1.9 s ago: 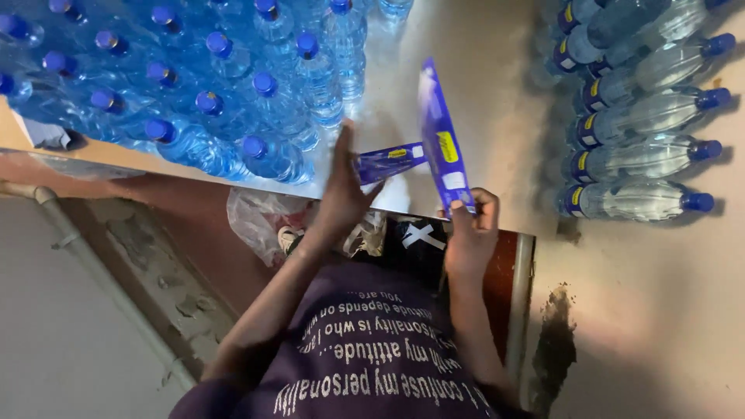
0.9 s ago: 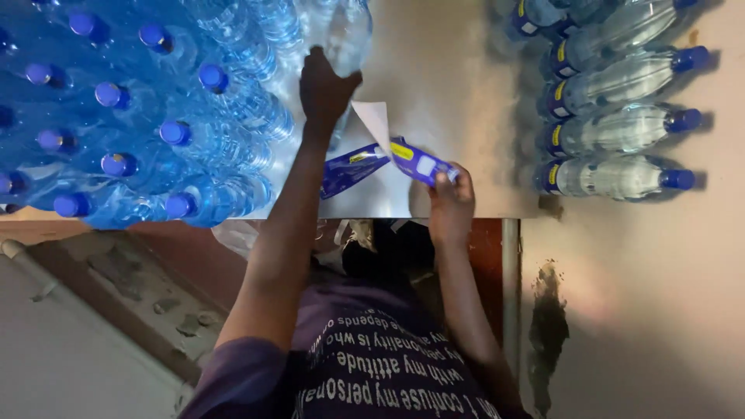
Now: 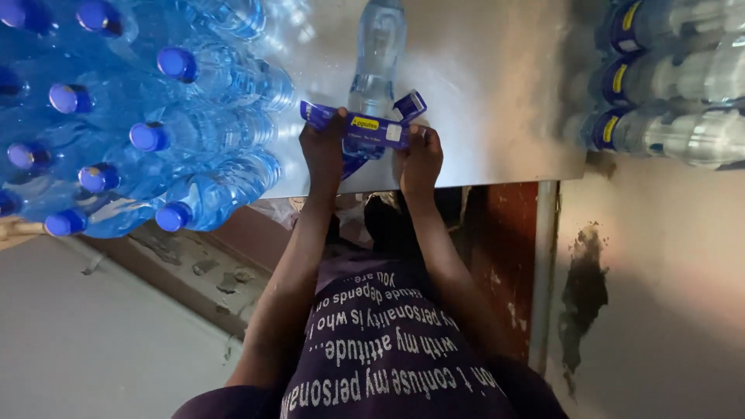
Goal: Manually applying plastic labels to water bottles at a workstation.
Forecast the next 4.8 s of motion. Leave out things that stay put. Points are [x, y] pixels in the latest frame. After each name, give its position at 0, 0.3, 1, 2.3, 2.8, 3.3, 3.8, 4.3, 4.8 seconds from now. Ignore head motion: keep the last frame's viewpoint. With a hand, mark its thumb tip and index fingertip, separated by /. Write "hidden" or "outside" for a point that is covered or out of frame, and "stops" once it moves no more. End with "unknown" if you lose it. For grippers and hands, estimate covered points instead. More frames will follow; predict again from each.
clear water bottle with blue cap: [377, 64] [377, 64] [373, 65] [355, 100] [400, 173] [512, 147] outside outside outside
purple label with yellow logo: [362, 125] [365, 116] [363, 123] [355, 141] [363, 277] [460, 185] outside [586, 12] [586, 12]
purple label with yellow logo: [405, 108] [405, 108] [405, 108] [405, 108] [405, 108] [405, 108] [405, 108] [376, 120] [381, 105]
left hand: [348, 106]/[343, 114] [349, 95]/[342, 103] [349, 98]/[346, 107] [342, 108]/[335, 110] [338, 170]/[317, 139] [388, 183]/[362, 130] [286, 226]/[277, 206] [326, 219]/[320, 198] [327, 218]/[320, 197]
right hand: [415, 126]/[412, 129] [416, 114]/[410, 117] [399, 113]/[399, 114] [327, 71]/[359, 57] [419, 101]/[383, 72] [474, 95]/[510, 62] outside [417, 89]/[433, 84] [442, 79]/[443, 81]

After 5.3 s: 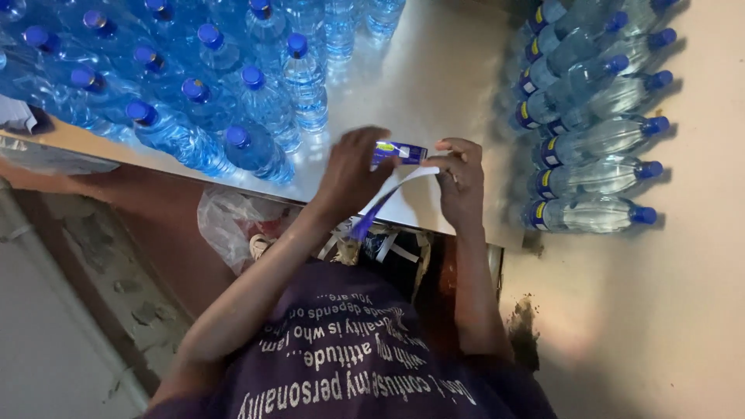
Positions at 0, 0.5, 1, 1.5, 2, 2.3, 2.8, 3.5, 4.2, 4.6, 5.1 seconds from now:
clear water bottle with blue cap: [306, 86] [306, 86] [306, 86] [306, 86] [306, 86] [306, 86] [306, 86] [306, 86] [306, 86] [319, 73] [369, 92]
purple label with yellow logo: [390, 193] [425, 212] [433, 191] [495, 197] [429, 197] [447, 187] [390, 167] [273, 148] [405, 142] [397, 174] [389, 109]
left hand: [395, 158]/[390, 136] [420, 175]/[417, 161] [432, 197]/[429, 173] [326, 196]/[320, 196] [413, 210]/[409, 166] [421, 192]/[424, 185] [362, 149]/[353, 150] [230, 102]/[216, 116] [386, 203]/[355, 147] [342, 99]/[296, 76] [371, 124]/[345, 116]
right hand: [438, 161]/[423, 160] [458, 182]/[448, 166] [428, 182]/[427, 191] [532, 203]/[528, 205] [440, 203]/[436, 209] [428, 205]/[426, 197] [426, 197]/[420, 186] [353, 237]/[352, 230] [414, 202]/[424, 192] [443, 222]/[445, 221] [418, 164]/[414, 169]

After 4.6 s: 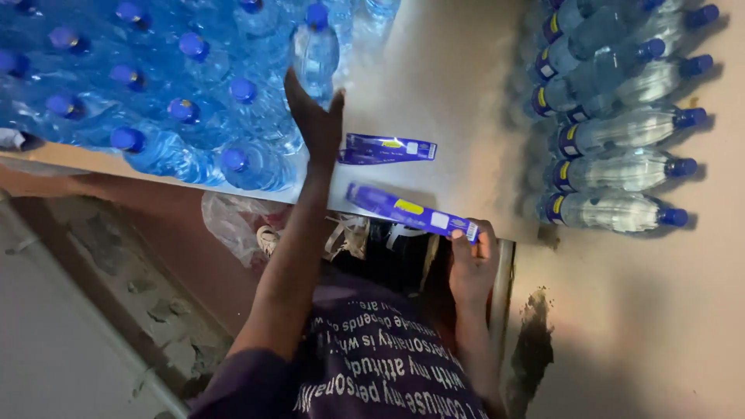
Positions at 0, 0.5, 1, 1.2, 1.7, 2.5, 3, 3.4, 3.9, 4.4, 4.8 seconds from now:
clear water bottle with blue cap: [314, 64] [370, 79] [396, 107] [396, 107] [399, 105] [369, 110] [366, 116] [383, 115] [473, 130] [486, 185] [584, 127]
purple label with yellow logo: [410, 209] [404, 105] [401, 76] [417, 63] [415, 67] [378, 99] [362, 116] [366, 140] [414, 203] [462, 221] [535, 136]
left hand: [342, 90]/[290, 68] [373, 115]/[345, 106] [367, 131]/[361, 138] [372, 127]/[367, 131] [371, 127]/[367, 133] [347, 148]/[352, 147] [341, 134]/[344, 144] [355, 142]/[345, 137] [413, 198]/[389, 135] [391, 197]/[384, 164] [284, 210]/[289, 199]
right hand: [456, 228]/[457, 226] [426, 161]/[421, 166] [416, 147]/[409, 154] [424, 139]/[414, 150] [421, 137]/[412, 146] [388, 111]/[369, 122] [386, 116]/[389, 118] [387, 113]/[383, 111] [442, 127]/[459, 103] [445, 168]/[484, 161] [555, 112]/[602, 135]

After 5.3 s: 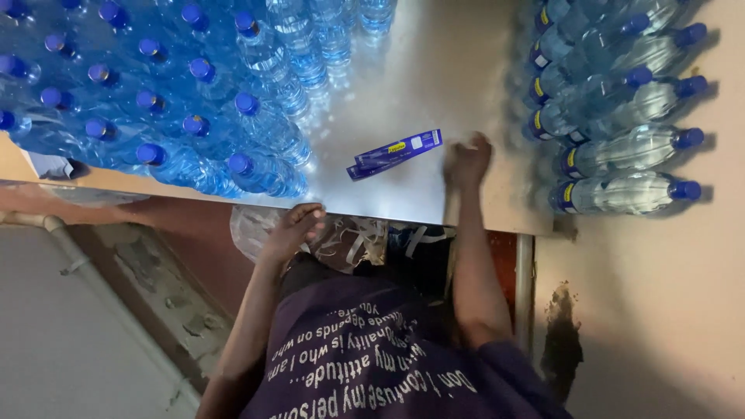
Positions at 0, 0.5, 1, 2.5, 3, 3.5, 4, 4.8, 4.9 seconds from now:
purple label with yellow logo: [398, 148] [411, 145] [401, 190] [516, 192] [448, 216] [414, 203] [244, 171] [396, 155] [403, 168]
left hand: [321, 210]/[321, 204] [325, 212]/[324, 202] [422, 157]/[429, 161] [335, 256]/[324, 248] [448, 218]/[448, 208] [411, 186]/[402, 187] [200, 166]/[181, 175] [374, 217]/[322, 167] [358, 179]/[298, 136]
right hand: [460, 141]/[473, 141] [454, 138]/[448, 130] [438, 168]/[432, 171] [554, 204]/[560, 200] [466, 211]/[462, 212] [452, 192]/[440, 190] [395, 272]/[404, 256] [426, 207]/[431, 200] [442, 206]/[446, 200]

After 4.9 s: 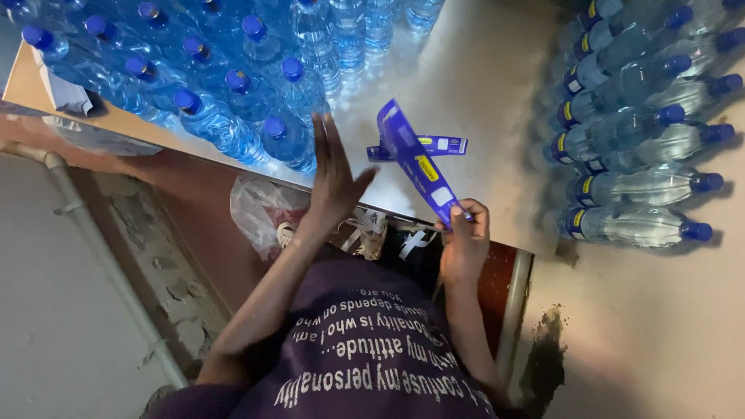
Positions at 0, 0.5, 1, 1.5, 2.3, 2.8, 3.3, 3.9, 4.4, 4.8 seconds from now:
clear water bottle with blue cap: [307, 99] [339, 96] [394, 100] [403, 125] [403, 125] [403, 127] [390, 128] [393, 129] [443, 131] [539, 126]
purple label with yellow logo: [424, 166] [466, 192] [463, 177] [398, 150] [400, 118] [397, 131] [388, 139] [391, 140] [431, 153] [486, 172]
left hand: [378, 169]/[329, 115] [365, 97]/[345, 52] [373, 146]/[359, 101] [381, 161]/[381, 159] [377, 145]/[375, 148] [375, 153]/[371, 155] [359, 166]/[365, 167] [373, 148]/[370, 154] [399, 146]/[400, 142] [451, 193]/[438, 129]
right hand: [455, 210]/[460, 205] [490, 226]/[495, 225] [471, 214]/[478, 212] [414, 176]/[416, 173] [423, 151]/[421, 155] [416, 159]/[413, 160] [406, 139]/[395, 150] [411, 124]/[415, 123] [452, 122]/[431, 112] [488, 123]/[508, 119]

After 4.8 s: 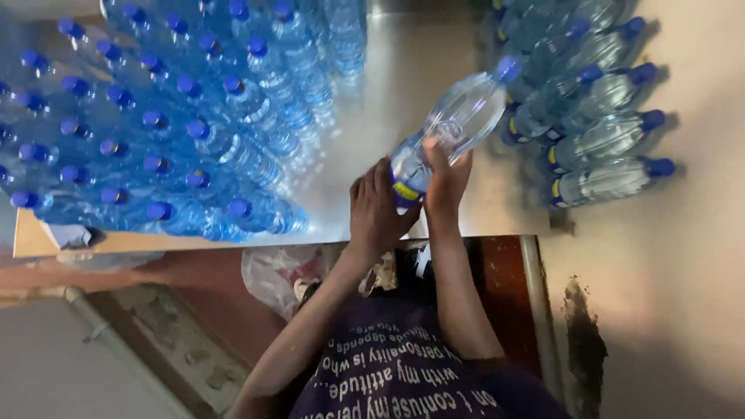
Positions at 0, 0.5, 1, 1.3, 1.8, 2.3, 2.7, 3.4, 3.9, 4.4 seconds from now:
clear water bottle with blue cap: [452, 130] [499, 183] [558, 143] stops
purple label with yellow logo: [407, 190] [469, 201] [520, 160] stops
purple label with yellow logo: [381, 145] [381, 145] [381, 145] [381, 145] [388, 165] [387, 213] [391, 218] [369, 206] [381, 207] [353, 196]
left hand: [421, 206]/[387, 155] [403, 230]/[389, 205] [349, 244]/[343, 228] [356, 255]/[348, 240] [357, 197]/[354, 174] [404, 180]/[385, 162] [403, 189]/[404, 190] [400, 201]/[398, 203] [376, 201]/[378, 208] [331, 190]/[333, 201]
right hand: [428, 135]/[447, 124] [472, 182]/[518, 170] [530, 148]/[581, 154] [430, 160]/[442, 153] [416, 149]/[415, 150] [413, 182]/[410, 182] [415, 181]/[414, 181] [401, 205]/[404, 168] [399, 196]/[392, 188] [414, 198]/[411, 203]

